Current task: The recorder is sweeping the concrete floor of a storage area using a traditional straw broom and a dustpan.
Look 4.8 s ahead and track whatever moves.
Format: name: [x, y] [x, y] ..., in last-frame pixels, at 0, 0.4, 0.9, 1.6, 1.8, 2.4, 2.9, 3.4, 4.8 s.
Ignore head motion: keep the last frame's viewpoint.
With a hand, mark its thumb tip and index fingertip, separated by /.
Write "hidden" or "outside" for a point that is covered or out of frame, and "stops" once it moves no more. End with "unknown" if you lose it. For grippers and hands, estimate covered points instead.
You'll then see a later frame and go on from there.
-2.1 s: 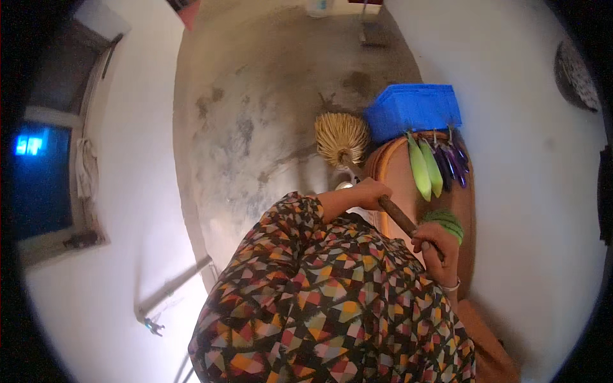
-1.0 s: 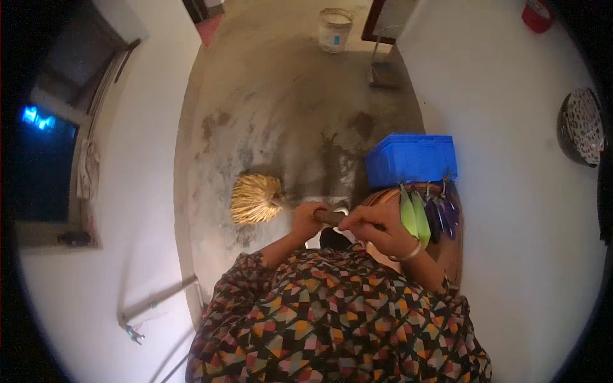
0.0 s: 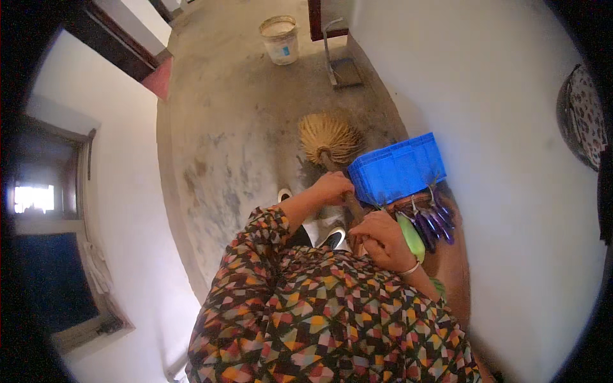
yellow string mop with wooden handle: [327, 159] [247, 149] [226, 130] [345, 71] [329, 60] [217, 77] [175, 127] [177, 110] [175, 68]
left hand: [340, 200]/[350, 194] [283, 184]/[284, 175] [273, 155]/[272, 148] [361, 131]/[368, 125] [356, 116]/[362, 108] [259, 94]/[255, 90] [223, 115]/[218, 117] [223, 96]/[218, 97] [220, 59]/[214, 59]
right hand: [365, 238]/[355, 232] [301, 185]/[293, 183] [271, 119]/[264, 120] [358, 89]/[351, 81] [365, 62]/[356, 55] [253, 51]/[249, 53] [205, 69]/[204, 75] [203, 46]/[202, 52] [197, 9]/[195, 13]

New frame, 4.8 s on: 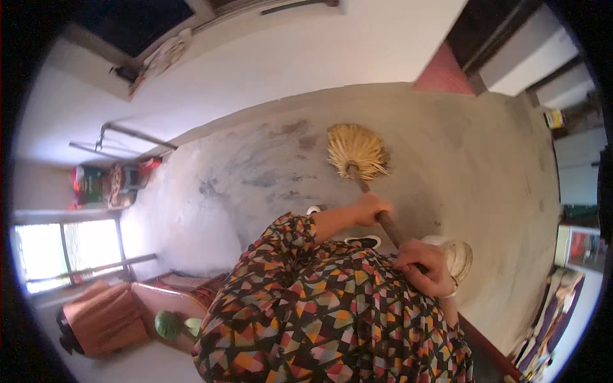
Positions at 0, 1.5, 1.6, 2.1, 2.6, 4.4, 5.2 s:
yellow string mop with wooden handle: [354, 172] [378, 169] [375, 169] [234, 194] [212, 193] [182, 223] [133, 201]
left hand: [380, 222]/[382, 214] [407, 220]/[412, 212] [408, 219]/[413, 213] [306, 198]/[304, 190] [261, 189]/[256, 180] [267, 204]/[258, 192] [189, 188]/[181, 182]
right hand: [408, 265]/[399, 262] [434, 256]/[427, 248] [430, 265]/[423, 260] [306, 220]/[295, 213] [256, 190]/[248, 188] [207, 264]/[185, 282] [126, 173]/[116, 182]

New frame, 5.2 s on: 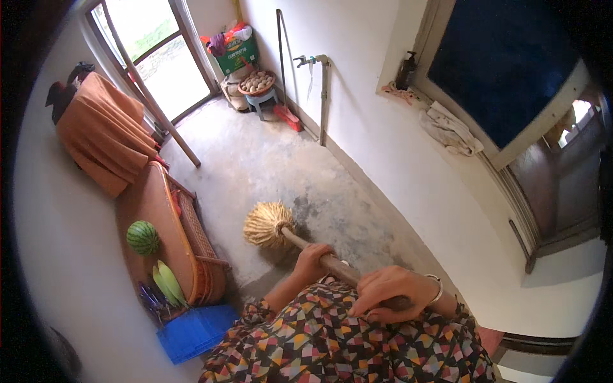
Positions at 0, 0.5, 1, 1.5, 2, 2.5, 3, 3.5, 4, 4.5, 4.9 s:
yellow string mop with wooden handle: [286, 232] [282, 143] [301, 120] [350, 166] [402, 254] [443, 297] [451, 367] outside outside outside outside
left hand: [329, 266]/[331, 253] [315, 190]/[319, 180] [311, 160]/[313, 152] [343, 214]/[350, 209] [372, 278]/[381, 275] [399, 316]/[409, 319] [404, 375]/[409, 379] outside outside outside outside
right hand: [370, 316]/[353, 313] [340, 187]/[326, 175] [304, 138]/[298, 130] [350, 207]/[349, 197] [393, 288]/[397, 280] [436, 334]/[440, 330] outside/[450, 382] outside outside outside unknown

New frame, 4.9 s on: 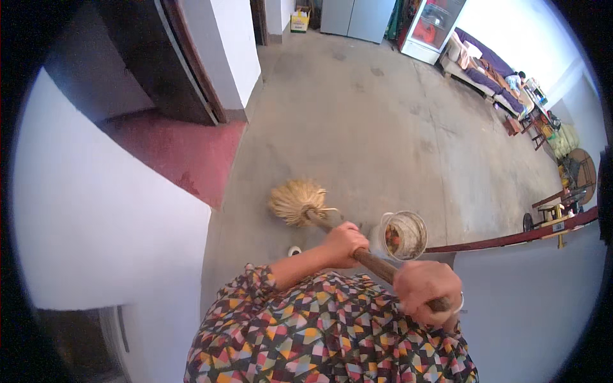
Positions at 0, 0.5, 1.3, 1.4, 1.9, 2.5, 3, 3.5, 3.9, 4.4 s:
yellow string mop with wooden handle: [312, 215] [272, 181] [408, 126] [415, 120] [414, 98] [410, 95] [417, 33] [361, 8] outside [304, 13]
left hand: [355, 259]/[360, 251] [305, 215]/[306, 206] [412, 170]/[418, 162] [417, 158]/[423, 149] [348, 135]/[345, 135] [336, 90]/[333, 91] [359, 61]/[356, 62] [386, 33]/[387, 32] [344, 22]/[344, 19] [314, 34]/[313, 31]
right hand: [406, 306]/[400, 306] [325, 211]/[318, 210] [434, 133]/[428, 127] [440, 126]/[436, 121] [416, 97]/[414, 95] [425, 73]/[425, 72] [423, 16]/[424, 16] outside outside [327, 3]/[324, 3]

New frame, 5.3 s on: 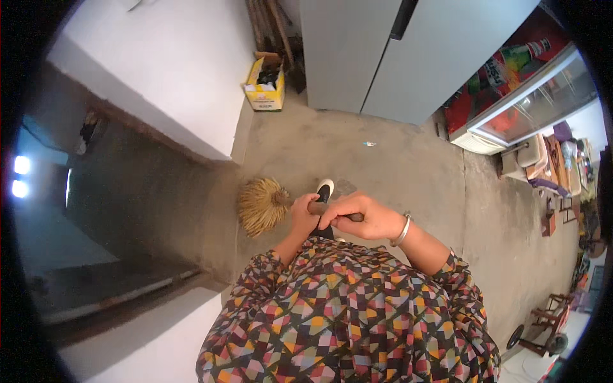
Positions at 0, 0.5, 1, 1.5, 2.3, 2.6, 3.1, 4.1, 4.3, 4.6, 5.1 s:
yellow string mop with wooden handle: [282, 199] [322, 102] [391, 112] [402, 96] [439, 202] [460, 212] [435, 142] [462, 256] [461, 282] [481, 275] [479, 227]
left hand: [320, 208]/[317, 197] [343, 147]/[348, 137] [395, 169]/[400, 165] [406, 163]/[411, 157] [406, 248]/[415, 248] [422, 268]/[429, 270] [413, 185]/[420, 183] [400, 267]/[407, 274] [402, 279]/[406, 286] [406, 277]/[412, 286] [421, 245]/[426, 250]
right hand: [335, 224]/[323, 226] [359, 132]/[350, 127] [416, 131]/[408, 123] [469, 133]/[460, 120] [453, 245]/[453, 233] [469, 270]/[474, 259] [449, 201]/[446, 192] [437, 254]/[447, 243] [440, 246]/[449, 238] [416, 242]/[439, 233] [446, 275]/[454, 265]

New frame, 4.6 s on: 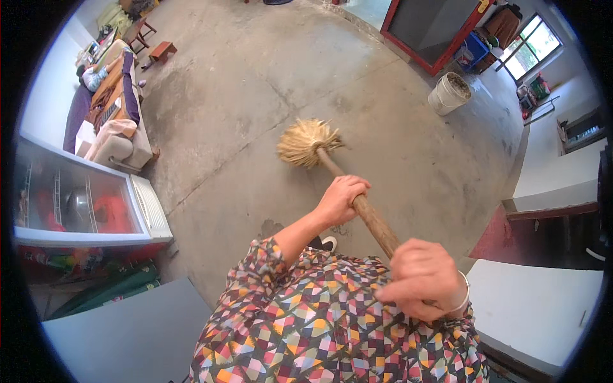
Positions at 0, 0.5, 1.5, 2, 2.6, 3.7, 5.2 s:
yellow string mop with wooden handle: [322, 153] [262, 168] [427, 140] [396, 124] [405, 150] [326, 198] [435, 254]
left hand: [358, 204]/[363, 194] [311, 199]/[310, 191] [424, 206]/[426, 195] [395, 199]/[399, 192] [402, 213]/[410, 207] [337, 269]/[344, 264] [413, 296]/[421, 291]
right hand: [395, 291]/[381, 288] [348, 190]/[335, 191] [447, 190]/[438, 178] [482, 190]/[474, 178] [461, 178]/[452, 169] [375, 285]/[373, 277] [505, 328]/[505, 322]

